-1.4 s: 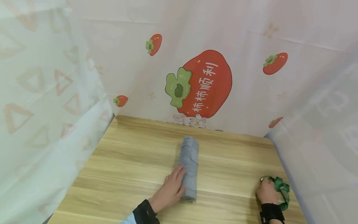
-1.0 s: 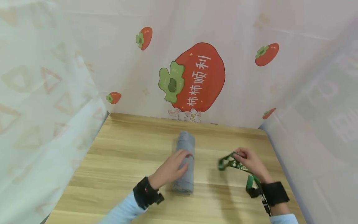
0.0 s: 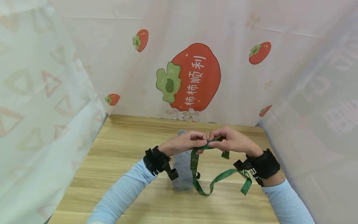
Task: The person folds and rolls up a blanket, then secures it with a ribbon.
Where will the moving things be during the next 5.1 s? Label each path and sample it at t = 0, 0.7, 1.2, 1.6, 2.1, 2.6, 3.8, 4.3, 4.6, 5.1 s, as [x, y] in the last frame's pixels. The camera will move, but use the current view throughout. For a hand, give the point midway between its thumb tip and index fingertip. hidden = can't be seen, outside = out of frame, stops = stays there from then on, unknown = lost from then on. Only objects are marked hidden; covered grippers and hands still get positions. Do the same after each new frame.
rolled gray blanket: [183, 161] [183, 161] [183, 161] [183, 161] [183, 161] [183, 161] [183, 161] [182, 158] [181, 159] [186, 149]
green ribbon: [199, 174] [192, 172] [187, 173] [193, 168] [190, 135] [183, 138] [183, 155] [183, 155] [183, 155] [185, 148]
left hand: [202, 146] [190, 159] [197, 130] [182, 106] [100, 92] [65, 117] [128, 146] [176, 147] [174, 148] [171, 157]
right hand: [210, 147] [219, 142] [197, 128] [182, 151] [240, 162] [288, 152] [229, 153] [185, 149] [180, 147] [189, 138]

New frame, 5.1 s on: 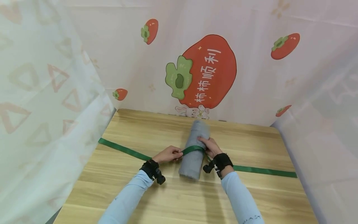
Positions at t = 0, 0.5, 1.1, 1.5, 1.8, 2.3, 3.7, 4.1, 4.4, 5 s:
rolled gray blanket: [195, 150] [232, 117] [203, 146] [189, 151] stops
green ribbon: [194, 148] [199, 152] [187, 149] [178, 148] [178, 148] [191, 150] [191, 150] [191, 151] [191, 152] [179, 149]
left hand: [179, 158] [177, 160] [169, 150] [165, 150] [165, 150] [166, 149] [133, 143] [122, 138] [117, 131] [118, 123]
right hand: [198, 138] [240, 109] [205, 132] [189, 139] [192, 139] [210, 154] [256, 157] [274, 157] [268, 139] [156, 127]

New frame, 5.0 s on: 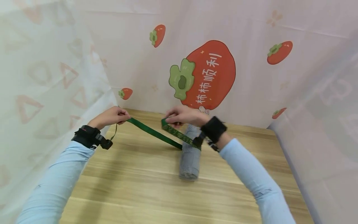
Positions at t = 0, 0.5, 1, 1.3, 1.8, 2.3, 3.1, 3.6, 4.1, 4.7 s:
green ribbon: [182, 144] [180, 146] [170, 154] [176, 149] [186, 147] [193, 142] [194, 143] [200, 148] [194, 145] [195, 146]
left hand: [125, 120] [133, 114] [135, 113] [154, 110] [167, 125] [175, 154] [172, 146] [198, 142] [193, 146] [192, 148]
right hand: [162, 123] [128, 159] [141, 144] [155, 111] [211, 100] [250, 116] [247, 167] [201, 151] [196, 150] [195, 150]

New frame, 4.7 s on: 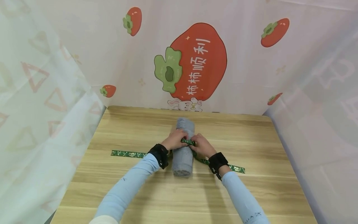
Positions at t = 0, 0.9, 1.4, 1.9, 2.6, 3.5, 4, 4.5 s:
rolled gray blanket: [183, 148] [183, 148] [183, 148] [183, 148] [183, 148] [183, 148] [184, 156] [184, 157]
green ribbon: [187, 142] [188, 141] [188, 141] [188, 141] [185, 141] [186, 141] [185, 150] [187, 151]
left hand: [185, 144] [184, 144] [185, 145] [184, 145] [169, 150] [125, 141] [108, 141] unknown
right hand: [187, 147] [191, 139] [191, 136] [204, 135] [225, 143] [260, 158] [268, 168] unknown

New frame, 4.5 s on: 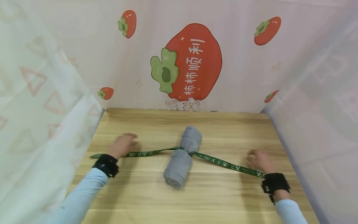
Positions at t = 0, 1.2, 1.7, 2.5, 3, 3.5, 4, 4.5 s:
green ribbon: [185, 151] [183, 149] [182, 149] [182, 148] [180, 149] [180, 143] stops

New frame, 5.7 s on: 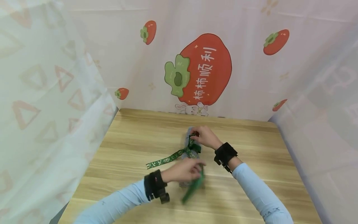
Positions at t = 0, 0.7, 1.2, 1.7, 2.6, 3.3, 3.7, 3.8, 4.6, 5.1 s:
left hand: [199, 173] [190, 138] [188, 136] [188, 137] [189, 138] [188, 139] [187, 139] [187, 139] [177, 139] [166, 144]
right hand: [188, 138] [187, 139] [196, 154] [199, 151] [193, 147] [194, 149] [195, 144] [194, 145] [202, 143] [212, 154]

